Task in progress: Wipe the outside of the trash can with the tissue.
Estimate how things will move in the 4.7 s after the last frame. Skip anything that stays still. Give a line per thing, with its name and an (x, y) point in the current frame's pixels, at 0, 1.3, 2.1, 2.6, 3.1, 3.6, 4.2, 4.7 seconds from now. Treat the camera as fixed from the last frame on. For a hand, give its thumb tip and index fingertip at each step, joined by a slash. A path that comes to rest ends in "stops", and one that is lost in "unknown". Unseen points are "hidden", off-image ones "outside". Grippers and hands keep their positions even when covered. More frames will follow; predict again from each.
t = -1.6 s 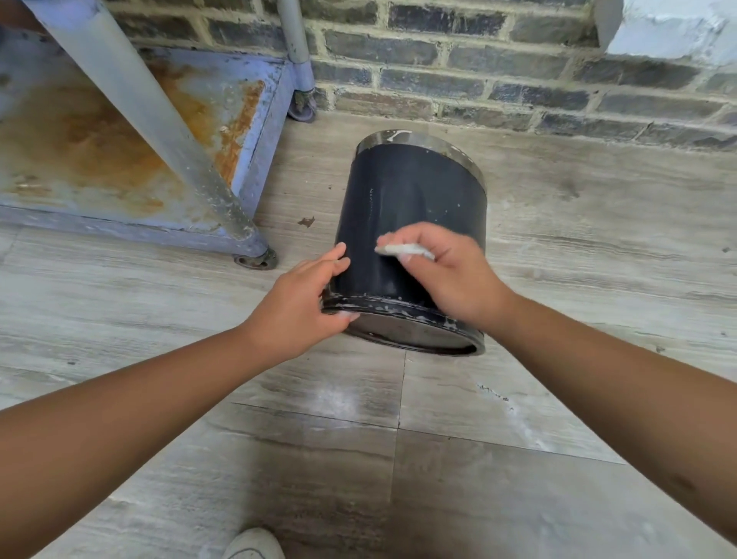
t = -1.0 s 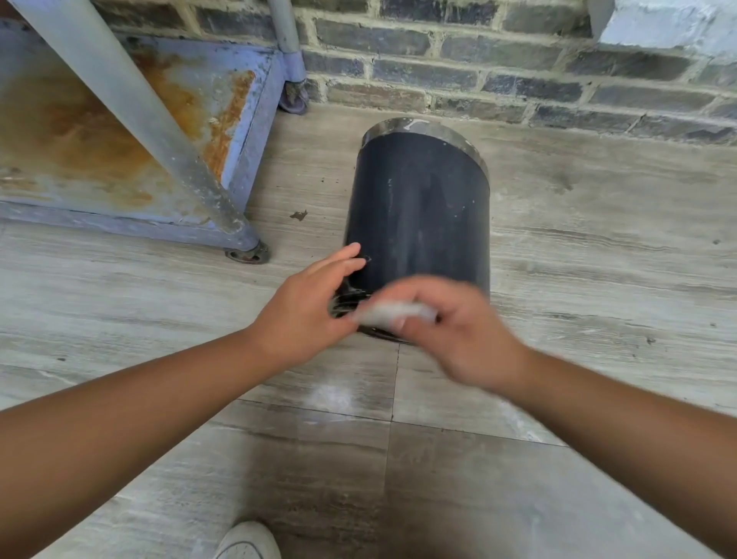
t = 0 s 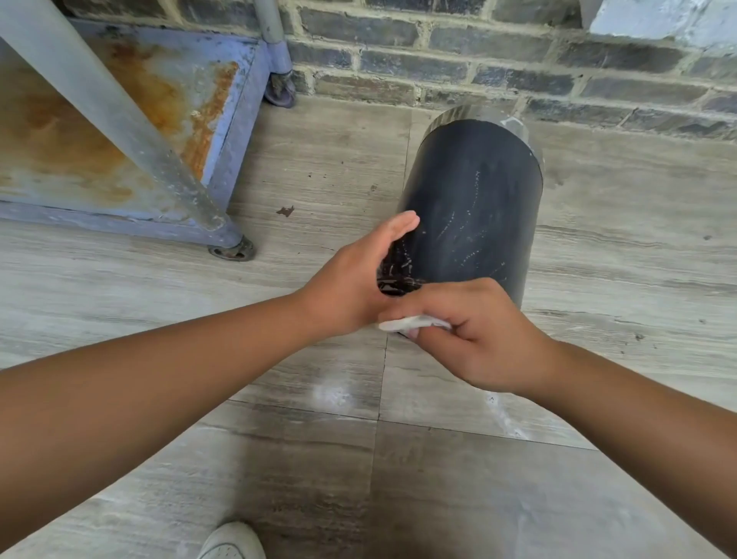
black trash can with silver rim: (466, 213) (543, 252) (411, 262) (418, 264) (422, 265) (424, 269) (413, 262) (412, 262)
white tissue: (412, 324) (648, 246) (507, 275) (450, 323) (425, 299) (362, 458) (400, 297) (437, 394)
left hand: (427, 313)/(413, 214) (444, 330)/(434, 319) (358, 353)/(383, 353) (373, 351)/(367, 320) (331, 351)/(331, 320) (330, 350)/(331, 333) (396, 188)/(392, 170) (401, 191)/(394, 172)
right hand: (408, 319)/(381, 315) (645, 229)/(637, 211) (507, 257)/(503, 248) (440, 329)/(430, 321) (421, 299)/(413, 302) (364, 454)/(349, 449) (398, 298)/(388, 299) (434, 392)/(417, 393)

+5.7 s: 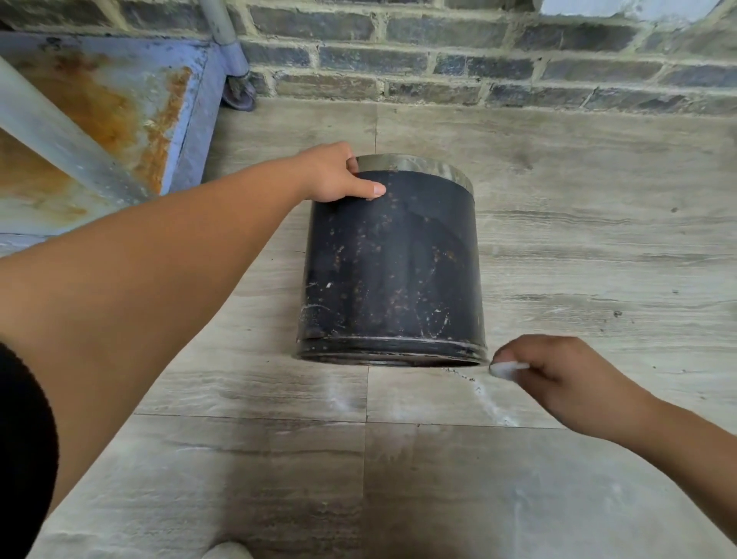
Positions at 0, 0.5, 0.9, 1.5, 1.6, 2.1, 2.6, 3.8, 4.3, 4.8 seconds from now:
black trash can with silver rim: (391, 260) (394, 290) (332, 204) (326, 177) (326, 178) (342, 226) (387, 323) (401, 308) stops
white tissue: (508, 369) (546, 396) (501, 353) (458, 354) (452, 359) (437, 385) (466, 286) (446, 349) (471, 305) (421, 387)
left hand: (388, 188)/(354, 182) (366, 178)/(342, 180) (388, 160)/(357, 149) (298, 232)/(303, 187) (274, 235)/(281, 210) (350, 220)/(343, 214) (372, 210)/(375, 208) (407, 255)/(428, 226) (405, 258)/(426, 227) (399, 255)/(421, 227)
right hand: (506, 369)/(494, 375) (516, 374)/(499, 351) (479, 333)/(473, 326) (435, 335)/(430, 329) (430, 339)/(424, 333) (415, 382)/(409, 365) (438, 280)/(441, 276) (458, 349)/(430, 332) (468, 309)/(445, 287) (435, 380)/(405, 375)

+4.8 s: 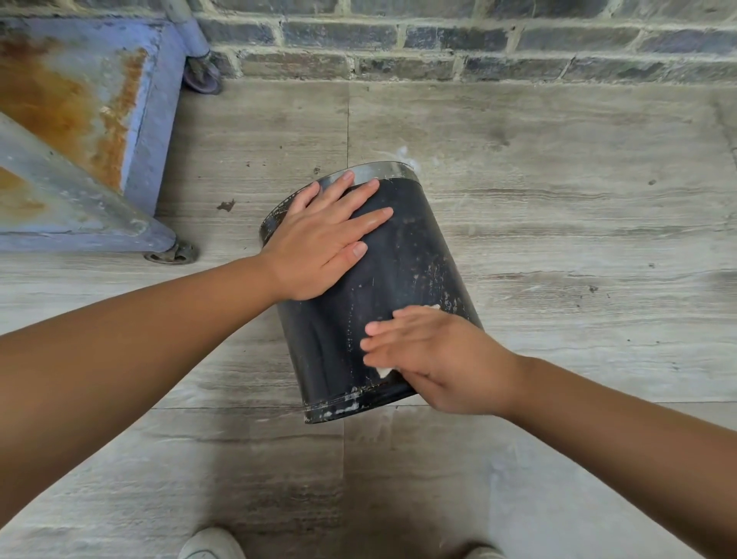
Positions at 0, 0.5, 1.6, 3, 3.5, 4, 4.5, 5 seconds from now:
black trash can with silver rim: (366, 293) (369, 294) (352, 298) (328, 302) (346, 283) (345, 274) (345, 279) (362, 268)
white tissue: (386, 370) (471, 295) (410, 397) (336, 318) (352, 440) (429, 293) (420, 351) (331, 376)
left hand: (363, 238)/(385, 208) (342, 247)/(368, 211) (352, 190)/(330, 160) (332, 189)/(295, 182) (355, 171)/(325, 155) (350, 169)/(331, 169) (362, 265)/(380, 229) (401, 254)/(413, 227)
right hand: (400, 362)/(369, 359) (462, 285)/(450, 270) (412, 388)/(392, 379) (365, 335)/(336, 309) (373, 428)/(342, 429) (434, 303)/(418, 291) (429, 355)/(409, 346) (347, 388)/(333, 390)

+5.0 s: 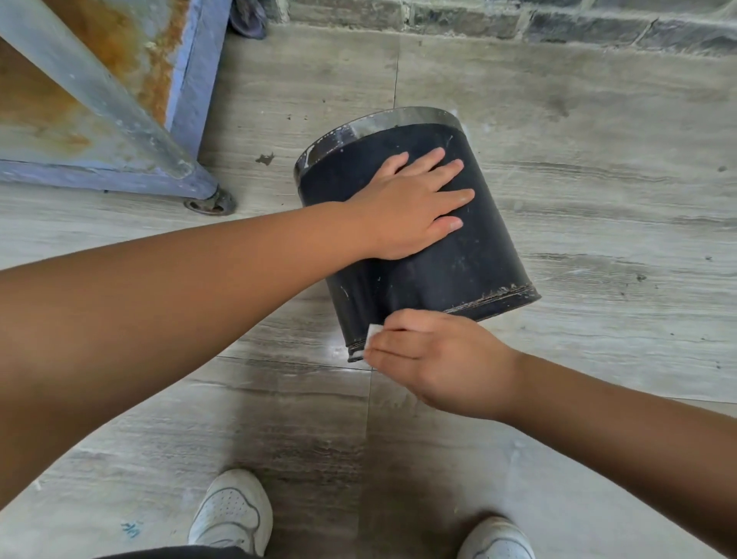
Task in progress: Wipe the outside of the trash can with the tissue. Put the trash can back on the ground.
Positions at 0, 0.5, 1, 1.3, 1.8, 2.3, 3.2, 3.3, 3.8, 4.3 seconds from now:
black trash can with silver rim: (412, 231) (423, 228) (409, 234) (393, 239) (400, 239) (397, 253) (399, 51) (398, 54) (370, 69) (370, 69)
white tissue: (374, 335) (395, 389) (418, 448) (538, 354) (541, 289) (501, 351) (520, 235) (524, 220) (471, 20) outside
left hand: (455, 218)/(469, 192) (491, 207)/(494, 186) (452, 221)/(468, 193) (385, 200)/(398, 173) (388, 150)/(371, 136) (384, 159)/(370, 148) (370, 59)/(365, 55) (375, 73)/(367, 69) (392, 16)/outside outside
right hand: (391, 349)/(375, 350) (357, 386)/(358, 384) (431, 442)/(397, 443) (536, 363)/(517, 317) (536, 289)/(524, 263) (490, 358)/(485, 325) (499, 259)/(522, 226) (507, 241)/(531, 212) (467, 35)/(489, 1) outside

